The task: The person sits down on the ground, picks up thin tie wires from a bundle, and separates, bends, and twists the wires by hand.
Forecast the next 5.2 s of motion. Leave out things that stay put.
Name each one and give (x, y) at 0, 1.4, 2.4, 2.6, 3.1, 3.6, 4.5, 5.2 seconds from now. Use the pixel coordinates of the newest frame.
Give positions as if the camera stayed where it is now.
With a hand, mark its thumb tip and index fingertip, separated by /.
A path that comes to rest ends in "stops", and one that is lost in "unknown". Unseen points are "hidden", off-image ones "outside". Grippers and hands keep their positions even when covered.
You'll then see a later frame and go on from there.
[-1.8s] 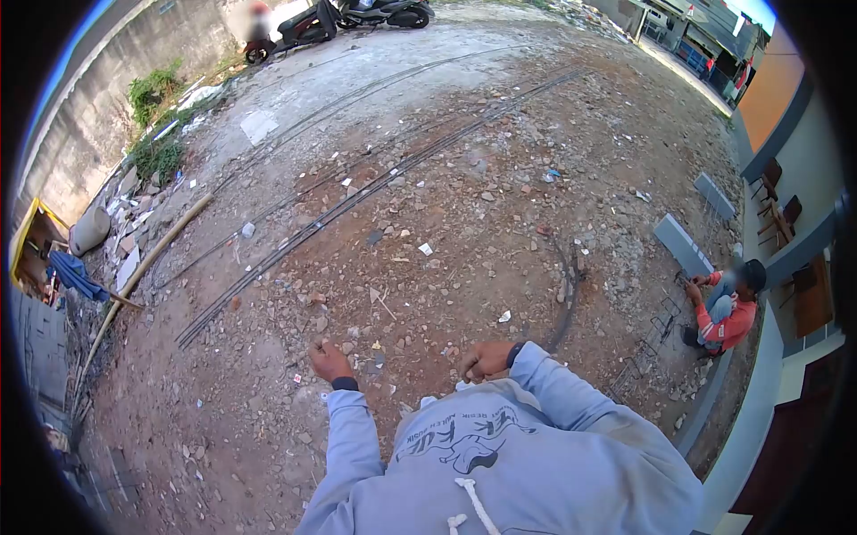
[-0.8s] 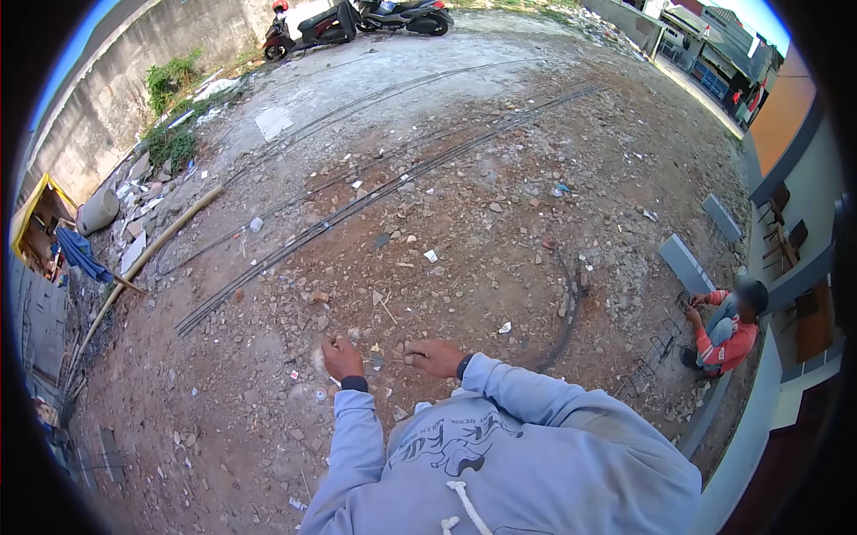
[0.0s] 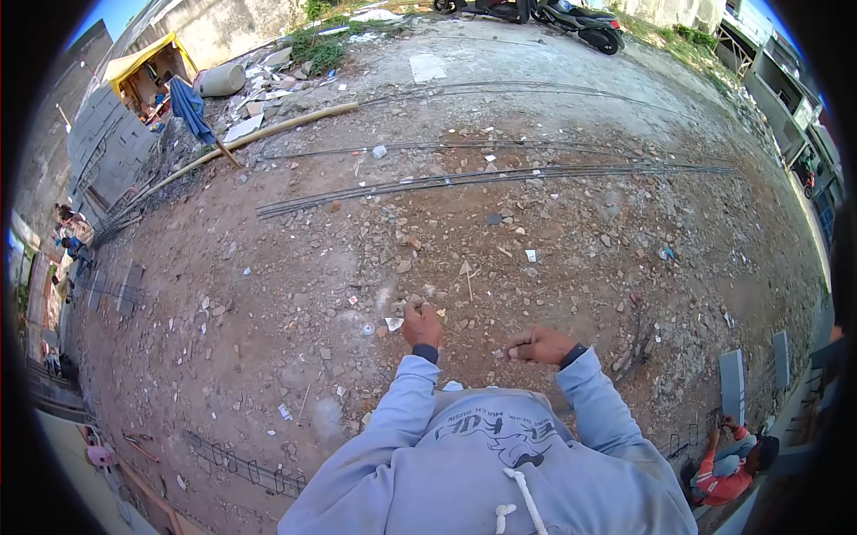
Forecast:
thin metal tie wire: (462, 329) (409, 340) (488, 338) (485, 342) (488, 321) (483, 310) (499, 313) (526, 314)
left hand: (425, 303)/(420, 303) (327, 348)/(334, 348) (410, 272)/(399, 272) (412, 263)/(404, 265) (478, 271)/(471, 282) (476, 261)/(476, 278) (481, 273)/(477, 287) (522, 267)/(514, 269)
right hand: (514, 352)/(511, 356) (507, 326)/(506, 326) (543, 407)/(543, 410) (560, 405)/(554, 414) (499, 366)/(504, 353) (500, 347)/(506, 340) (524, 358)/(518, 355) (537, 374)/(532, 372)

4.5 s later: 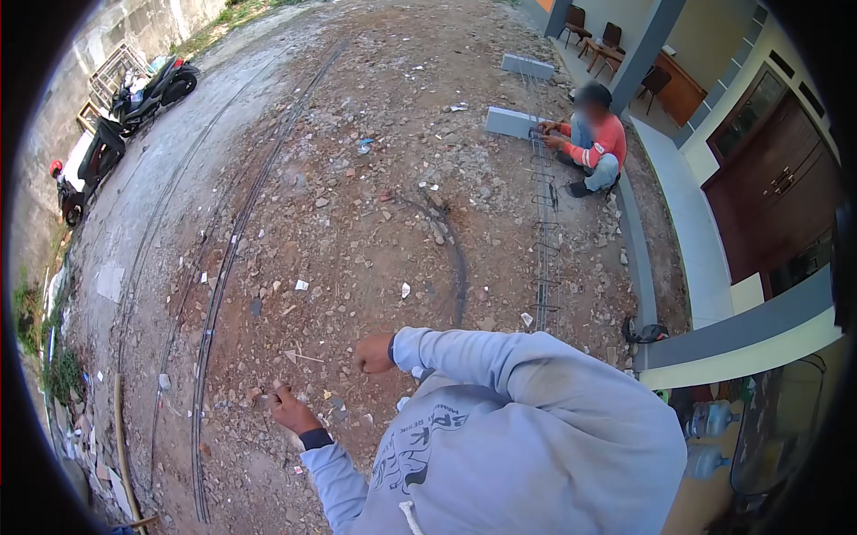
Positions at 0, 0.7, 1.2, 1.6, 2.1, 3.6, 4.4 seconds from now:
thin metal tie wire: (316, 380) (328, 349) (347, 329) (353, 316) (367, 280) (347, 228) (393, 287)
left hand: (273, 384)/(286, 390) (280, 340)/(282, 344) (294, 339)/(295, 348) (298, 309)/(305, 317) (322, 258)/(323, 267) (342, 188)/(337, 198) (400, 238)/(401, 247)
right hand: (369, 370)/(365, 372) (395, 354)/(392, 358) (408, 319)/(403, 315) (413, 314)/(410, 320) (429, 294)/(424, 293) (373, 287)/(374, 292) (383, 336)/(380, 335)

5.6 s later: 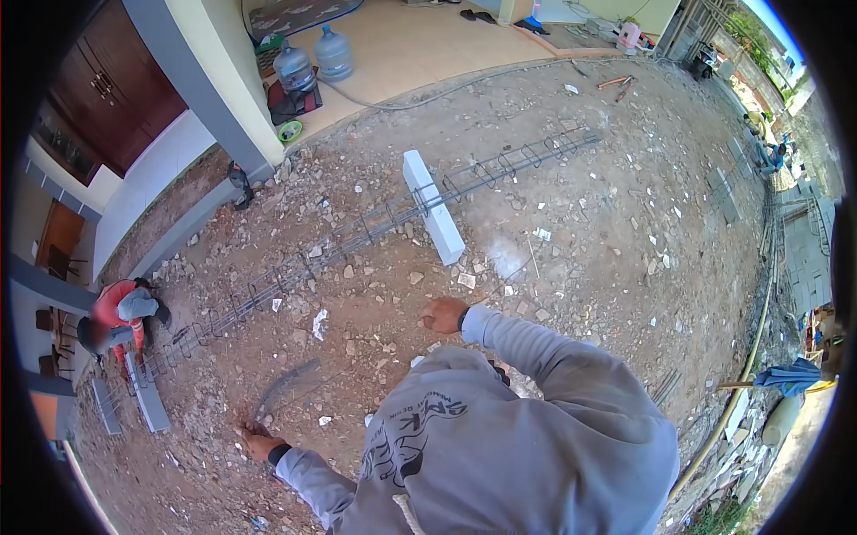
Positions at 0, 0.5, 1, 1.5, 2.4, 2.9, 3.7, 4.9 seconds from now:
thin metal tie wire: (335, 374) (348, 369) (351, 378) (277, 383) (351, 366) (356, 404) (340, 417) (293, 423)
left hand: (235, 431)/(237, 424) (238, 472)/(239, 465) (234, 484)/(233, 478) (257, 381)/(262, 374) (351, 373)/(355, 371) (347, 408)/(354, 407) (337, 419)/(343, 421) (291, 424)/(295, 422)
right hand: (420, 324)/(425, 322) (462, 275)/(474, 282) (481, 277)/(498, 274) (399, 336)/(406, 332) (372, 359)/(369, 357) (456, 306)/(455, 302) (415, 392)/(418, 389) (295, 373)/(299, 371)

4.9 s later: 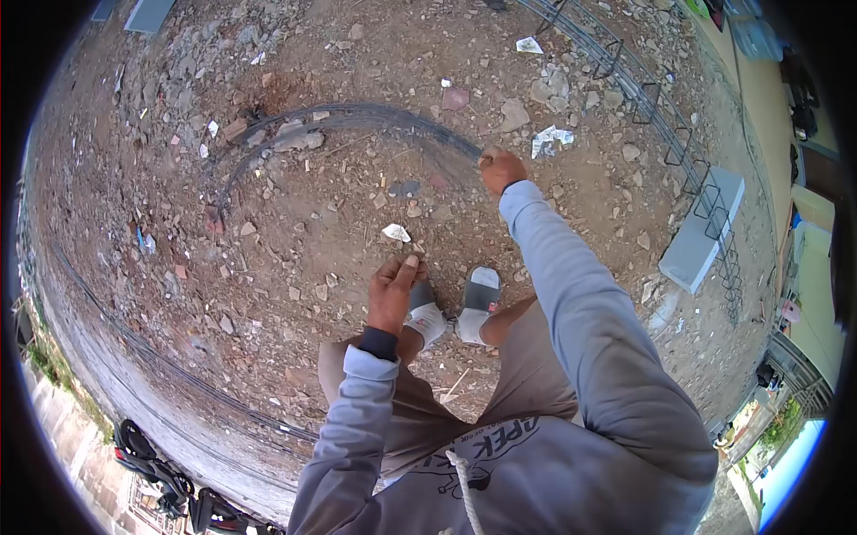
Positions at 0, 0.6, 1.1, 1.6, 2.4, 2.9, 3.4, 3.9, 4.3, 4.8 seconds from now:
thin metal tie wire: (415, 258) (413, 215) (421, 212) (441, 221) (473, 222) (481, 184) (470, 170) (444, 153) (435, 163) (449, 173)
left hand: (413, 259)/(421, 259) (411, 221)/(410, 216) (418, 218)/(416, 214) (439, 229)/(438, 224) (469, 231)/(465, 227) (468, 188)/(463, 185) (428, 152)/(436, 151) (342, 115)/(345, 114) (424, 148)/(426, 145) (430, 152)/(433, 151)
right hand: (482, 160)/(483, 161) (455, 126)/(460, 124) (457, 115)/(459, 115) (452, 134)/(452, 138) (462, 148)/(459, 155) (519, 169)/(517, 170) (617, 275)/(613, 273) (580, 212)/(573, 207) (451, 183)/(442, 181) (488, 170)/(461, 179)

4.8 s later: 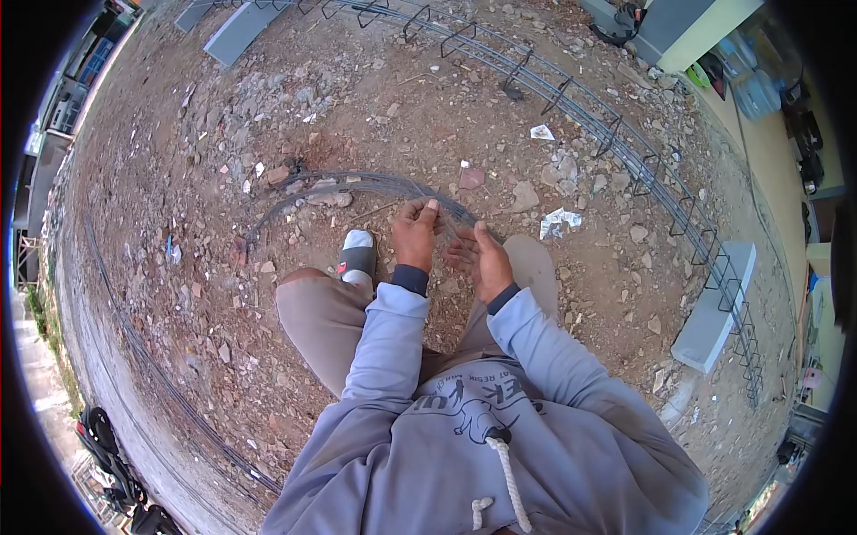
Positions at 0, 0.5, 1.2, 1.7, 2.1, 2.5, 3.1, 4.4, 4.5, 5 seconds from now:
thin metal tie wire: (449, 225) (458, 227) (432, 206) (456, 208) (447, 212) (459, 213) (447, 199) (452, 225) (442, 237) (444, 246)
left hand: (433, 203)/(436, 205) (449, 214)/(447, 209) (407, 186)/(405, 163) (436, 182)/(421, 159) (441, 185)/(432, 188) (445, 193)/(439, 190) (424, 188)/(424, 183) (436, 200)/(434, 197) (431, 197)/(431, 192) (423, 197)/(421, 192)
right hand: (482, 223)/(460, 234) (467, 235)/(460, 241) (466, 240)/(462, 234) (474, 227)/(472, 220) (465, 247)/(462, 253) (477, 230)/(479, 228) (470, 209)/(471, 209) (463, 256)/(467, 259) (455, 272)/(457, 282) (474, 309)/(478, 319)

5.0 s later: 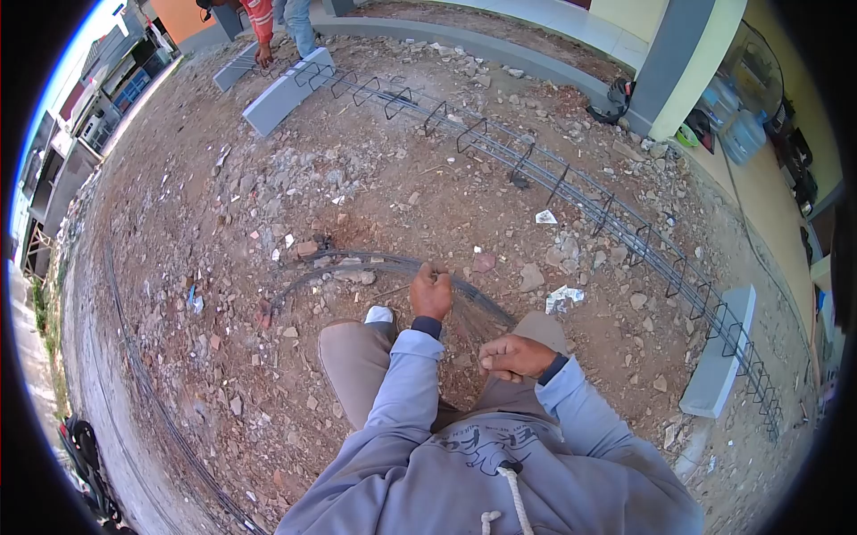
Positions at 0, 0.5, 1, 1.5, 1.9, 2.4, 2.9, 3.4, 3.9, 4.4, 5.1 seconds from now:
thin metal tie wire: (461, 316) (467, 322) (467, 326) (443, 289) (439, 273) (426, 273) (412, 299) (421, 285) (427, 282) (417, 284) (405, 273)
left hand: (443, 275)/(441, 271) (434, 269)/(434, 266) (425, 263)/(424, 260) (392, 224)/(391, 218) (368, 222)/(369, 218) (347, 214)/(345, 210) (345, 225)/(347, 219) (345, 228)/(346, 224) (334, 231)/(331, 230) (342, 224)/(339, 230) (377, 223)/(368, 229)
right hand: (486, 366)/(489, 375) (503, 378)/(504, 386) (512, 385)/(512, 390) (500, 356)/(495, 358) (518, 327)/(513, 329) (520, 334)/(508, 339) (481, 375)/(473, 386) (483, 355)/(481, 353) (527, 331)/(521, 331) (492, 336)/(496, 321) (445, 324)/(443, 324)

